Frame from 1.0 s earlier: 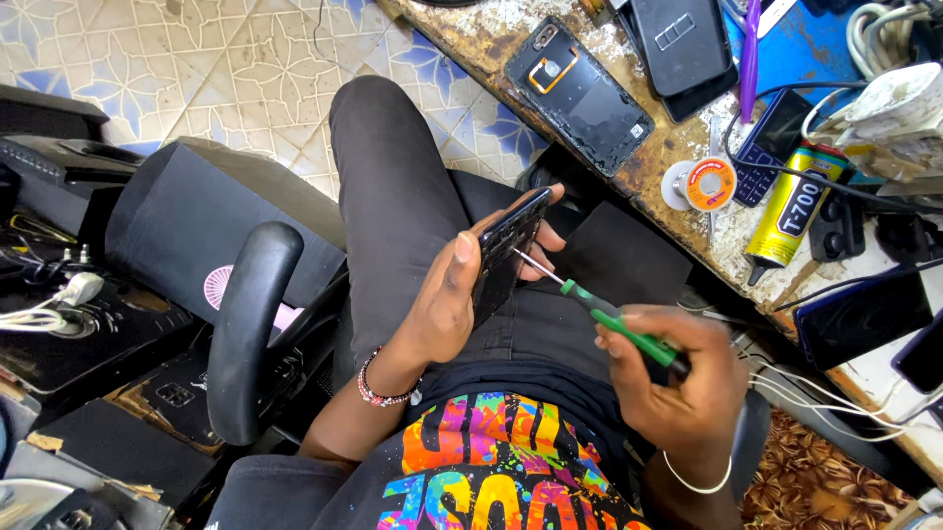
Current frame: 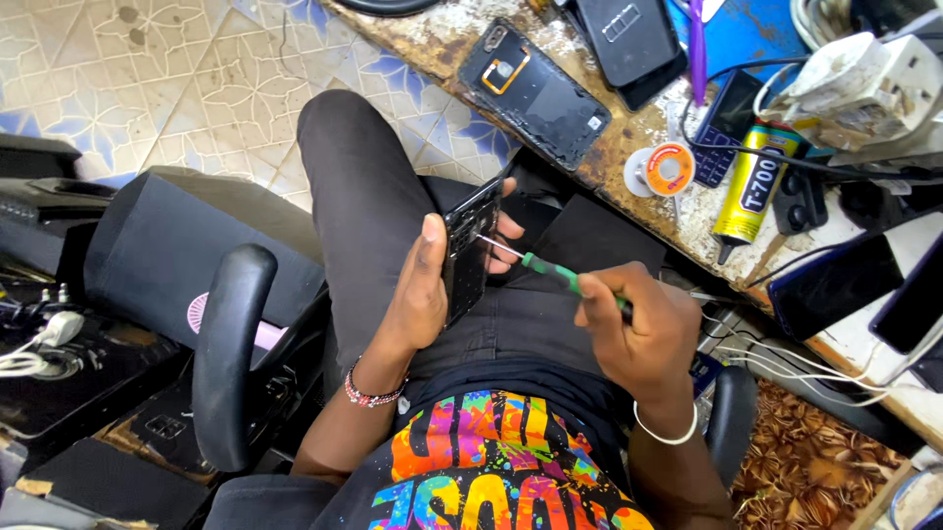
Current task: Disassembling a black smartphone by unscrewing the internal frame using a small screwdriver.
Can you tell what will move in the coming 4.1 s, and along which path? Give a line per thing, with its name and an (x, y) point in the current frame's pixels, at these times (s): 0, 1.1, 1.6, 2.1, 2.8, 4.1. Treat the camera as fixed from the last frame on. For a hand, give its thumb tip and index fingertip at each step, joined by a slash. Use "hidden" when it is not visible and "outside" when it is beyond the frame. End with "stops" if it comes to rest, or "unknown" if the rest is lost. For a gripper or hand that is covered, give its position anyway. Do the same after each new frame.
black smartphone with exposed internal frame: (471, 250) (466, 246) (467, 248) (463, 233) (496, 194) (463, 184)
small green-handled screwdriver: (560, 274) (550, 270) (550, 273) (630, 197) (620, 151) (573, 153)
left hand: (431, 216)/(505, 191) (428, 211)/(498, 183) (427, 208)/(499, 183) (411, 172)/(501, 165) (459, 125)/(538, 132) (408, 120)/(508, 116)
right hand: (593, 276)/(580, 284) (568, 282)/(574, 269) (563, 284)/(573, 270) (642, 225)/(635, 192) (615, 197)/(611, 153) (602, 171)/(594, 151)

